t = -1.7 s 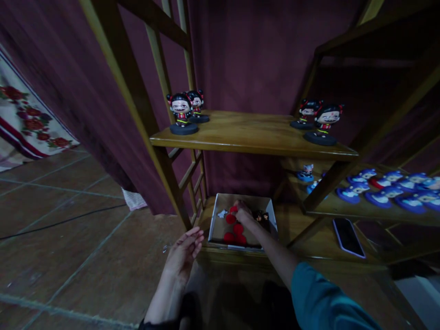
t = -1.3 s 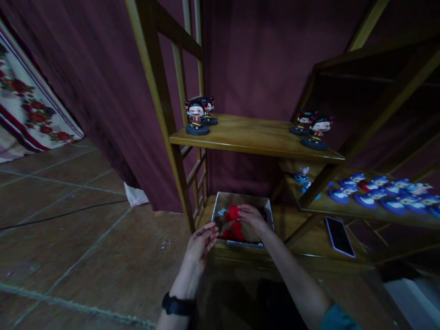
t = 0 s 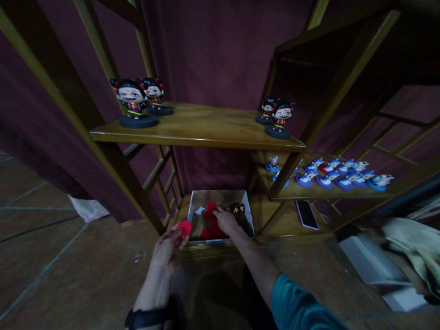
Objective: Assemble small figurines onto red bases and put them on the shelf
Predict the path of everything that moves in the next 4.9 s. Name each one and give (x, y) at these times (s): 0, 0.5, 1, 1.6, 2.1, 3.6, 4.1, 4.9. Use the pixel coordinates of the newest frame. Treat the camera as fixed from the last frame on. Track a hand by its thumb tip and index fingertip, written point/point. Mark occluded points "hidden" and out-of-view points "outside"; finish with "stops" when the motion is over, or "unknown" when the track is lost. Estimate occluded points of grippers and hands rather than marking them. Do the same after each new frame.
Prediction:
white-haired cat-ear figurine: hidden (226, 214) (225, 215) (218, 218) (209, 221) (205, 229) (202, 227) (199, 231)
round red base: (184, 228) (192, 229) (198, 229) (195, 228) (198, 226) (200, 235) (200, 234) (201, 238)
left hand: (183, 231)/(182, 225) (190, 232)/(189, 224) (194, 234)/(192, 226) (193, 233)/(191, 227) (199, 229)/(197, 224) (200, 232)/(199, 230) (199, 230)/(197, 228) (197, 234)/(196, 234)
right hand: (220, 218)/(212, 214) (232, 212)/(229, 212) (230, 215)/(225, 210) unknown

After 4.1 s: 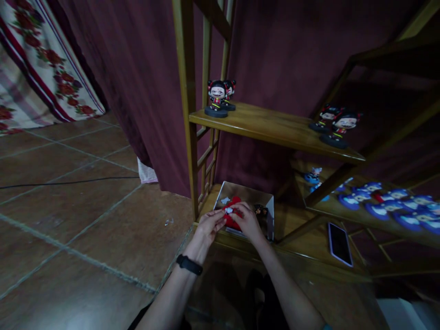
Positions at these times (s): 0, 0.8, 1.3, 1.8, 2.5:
white-haired cat-ear figurine: (230, 211) (226, 214) (223, 211) (225, 212) (230, 222)
round red base: (227, 216) (227, 220) (224, 216) (225, 218) (228, 230)
left hand: (226, 213)/(225, 211) (224, 216)/(223, 215) (222, 212)/(220, 214) (222, 213)/(222, 212) (229, 224)/(227, 224)
right hand: (233, 215)/(230, 208) (231, 216)/(227, 213) (232, 213)/(229, 208) (231, 215)/(229, 209) (230, 229)/(229, 224)

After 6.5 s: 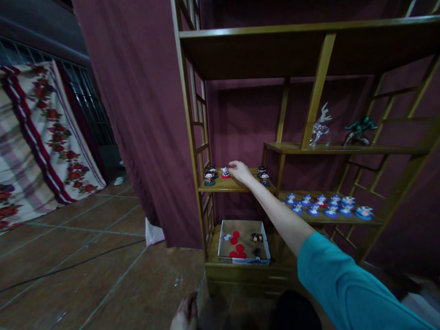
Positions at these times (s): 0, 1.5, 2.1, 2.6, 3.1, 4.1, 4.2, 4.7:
white-haired cat-ear figurine: (228, 237) hidden hidden (240, 239) stops
left hand: (193, 302)/(198, 296) (222, 241)/(222, 237) (219, 240)/(219, 236) (227, 241)/(227, 239) (229, 239)/(226, 237) (231, 238)/(228, 236) stops
right hand: (230, 170)/(228, 166) (239, 228)/(238, 229) (235, 240)/(233, 238) (232, 240)/(233, 240) (240, 239)/(239, 234) (236, 240)/(232, 235) stops

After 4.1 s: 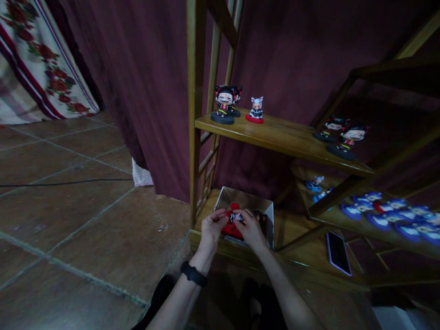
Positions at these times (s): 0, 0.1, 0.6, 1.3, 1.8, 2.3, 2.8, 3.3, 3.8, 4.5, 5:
white-haired cat-ear figurine: (236, 217) (237, 217) (236, 218) (234, 220) (232, 218) (228, 218) (226, 223) (227, 216) (227, 216) (231, 212) (235, 215)
round red base: (228, 215) (229, 216) (231, 219) (230, 222) (229, 225) (227, 225) (226, 228) (227, 224) (227, 223) (232, 221) (229, 215)
left hand: (230, 217)/(226, 211) (230, 217)/(226, 211) (231, 219)/(228, 215) (229, 222)/(227, 220) (227, 220)/(226, 219) (225, 220)/(225, 219) (224, 224)/(224, 222) (224, 218)/(224, 215) (224, 217)/(224, 213) (231, 220)/(229, 211) (231, 224)/(226, 213)
right hand: (236, 220)/(233, 212) (237, 220)/(233, 211) (238, 221)/(234, 211) (236, 223)/(232, 219) (233, 224)/(230, 214) (231, 223)/(230, 217) (230, 225)/(228, 220) (234, 218)/(231, 215) stops

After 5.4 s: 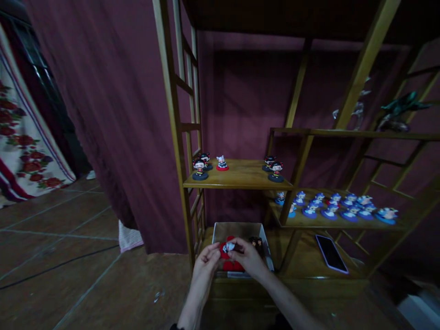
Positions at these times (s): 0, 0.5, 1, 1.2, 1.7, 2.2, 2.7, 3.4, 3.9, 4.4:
white-haired cat-ear figurine: (229, 247) (248, 181) (236, 158) (236, 161) stops
round red base: (225, 252) (241, 188) (235, 165) (236, 168) stops
left hand: (219, 253)/(219, 246) (211, 251)/(213, 243) (204, 249)/(205, 242) (202, 249)/(202, 242) stops
right hand: (229, 253)/(227, 247) (246, 191)/(244, 181) (235, 165)/(237, 160) (238, 168)/(238, 165) (228, 157)/(225, 147) (218, 174)/(218, 168) (216, 172)/(217, 168) (217, 173)/(218, 168) (227, 163)/(225, 153) (234, 175)/(236, 169)

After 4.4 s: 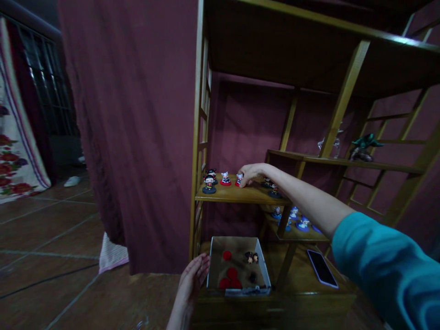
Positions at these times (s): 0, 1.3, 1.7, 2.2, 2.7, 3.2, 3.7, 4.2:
left hand: (203, 261)/(204, 255) (207, 261)/(207, 255) (213, 266)/(213, 256) (219, 261)/(218, 256) (220, 260)/(219, 256) (219, 262)/(219, 257) (215, 265)/(215, 259) (215, 267)/(215, 259)
right hand: (239, 190)/(240, 185) (258, 225)/(245, 225) (262, 263)/(256, 263) (254, 258)/(248, 255) (251, 257)/(248, 252) (251, 260)/(248, 256) (260, 251)/(254, 248) (254, 256)/(247, 249)

